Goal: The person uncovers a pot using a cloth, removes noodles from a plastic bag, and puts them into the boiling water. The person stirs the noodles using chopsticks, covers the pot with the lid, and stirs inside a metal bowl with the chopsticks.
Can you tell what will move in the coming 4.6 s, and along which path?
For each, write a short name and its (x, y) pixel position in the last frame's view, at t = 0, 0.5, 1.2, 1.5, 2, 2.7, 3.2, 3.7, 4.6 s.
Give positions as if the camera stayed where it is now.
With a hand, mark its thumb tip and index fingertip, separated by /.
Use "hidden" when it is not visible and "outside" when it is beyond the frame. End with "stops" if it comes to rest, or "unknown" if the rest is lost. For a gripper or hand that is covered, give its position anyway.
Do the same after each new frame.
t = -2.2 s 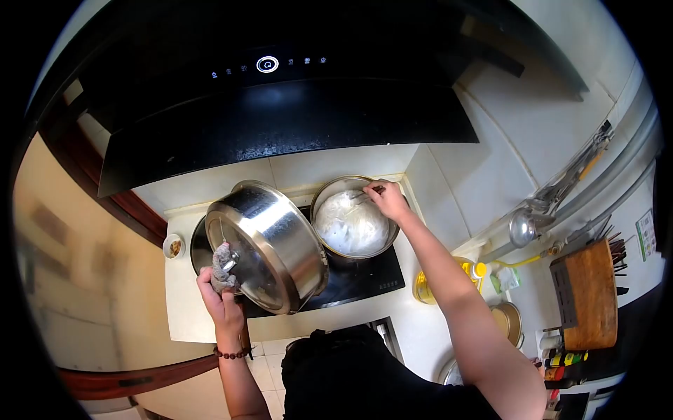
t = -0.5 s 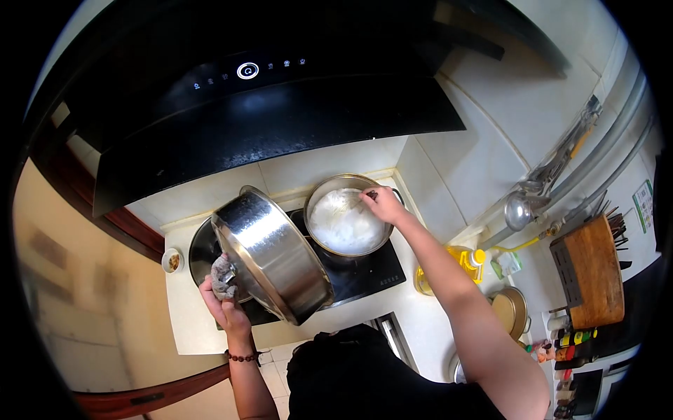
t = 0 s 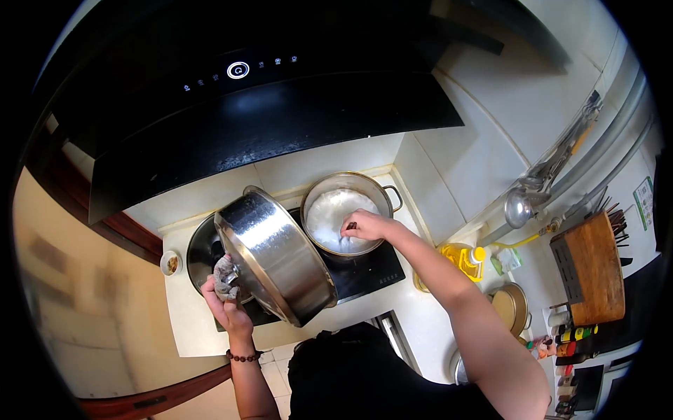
tall steel pot lid: (274, 256) (270, 254) (272, 255) (268, 258) (279, 255) (292, 251) (292, 243) (286, 248) (266, 249)
small gray cloth: (225, 278) (221, 277) (222, 277) (219, 280) (228, 279) (245, 277) (243, 263) (236, 271) (217, 276)
pair of dark chopsticks: (348, 229) (354, 196) (346, 206) (349, 209) (350, 212) (361, 204) (370, 222) (370, 189) (343, 206)
left hand: (228, 291)/(221, 278) (224, 292)/(217, 276) (224, 292)/(217, 273) (222, 297)/(215, 278) (233, 294)/(225, 276) (246, 289)/(237, 275) (245, 277)/(236, 264) (239, 283)/(230, 269) (221, 288)/(213, 273)
right hand: (345, 236)/(344, 235) (356, 195)/(356, 194) (347, 196)/(346, 201) (349, 197)/(349, 204) (347, 214)/(346, 213) (358, 203)/(357, 203) (365, 214)/(368, 219) (368, 188)/(374, 195) (340, 193)/(343, 204)

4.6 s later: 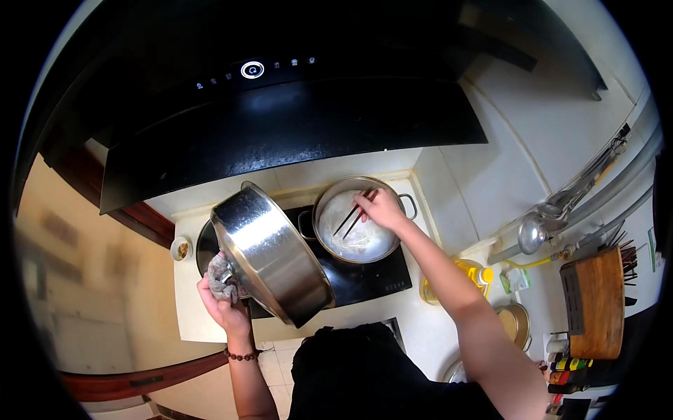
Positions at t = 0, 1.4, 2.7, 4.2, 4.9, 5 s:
tall steel pot lid: (271, 254) (285, 247) (334, 211) (369, 221) stops
small gray cloth: (221, 277) (237, 265) (319, 197) (381, 188) (434, 324) (435, 330)
pair of dark chopsticks: (354, 214) (386, 207) (425, 239) (455, 322) (476, 413) (477, 417)
left hand: (223, 290)/(217, 273) (238, 280)/(232, 264) (318, 209)/(316, 200) (383, 207)/(382, 199) (433, 330)/(435, 322) (433, 337)/(436, 328)
right hand: (353, 201)/(355, 211) (390, 197)/(393, 202) (455, 240)/(443, 242) (487, 329)/(476, 326) outside outside

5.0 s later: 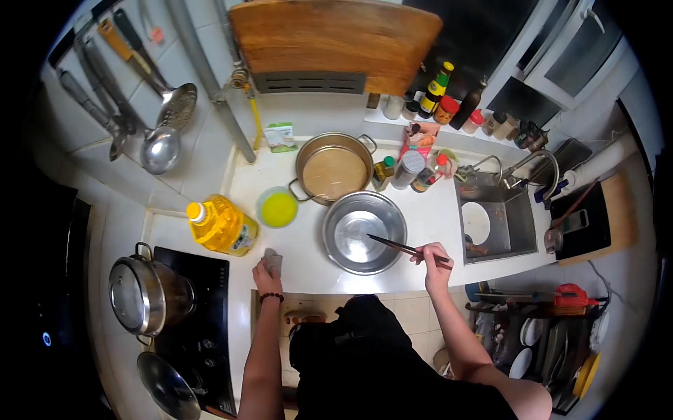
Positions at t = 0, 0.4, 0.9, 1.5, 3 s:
pair of dark chopsticks: (409, 250) (382, 249) (372, 239) stops
left hand: (274, 268)/(266, 261) (331, 289)/(323, 287) (333, 307)/(329, 308) (330, 305)/(328, 307) (277, 224)/(277, 223)
right hand: (425, 248)/(417, 250) (398, 264)/(396, 257) (393, 272)/(390, 264) (400, 275)/(398, 260) (365, 291)/(367, 285)

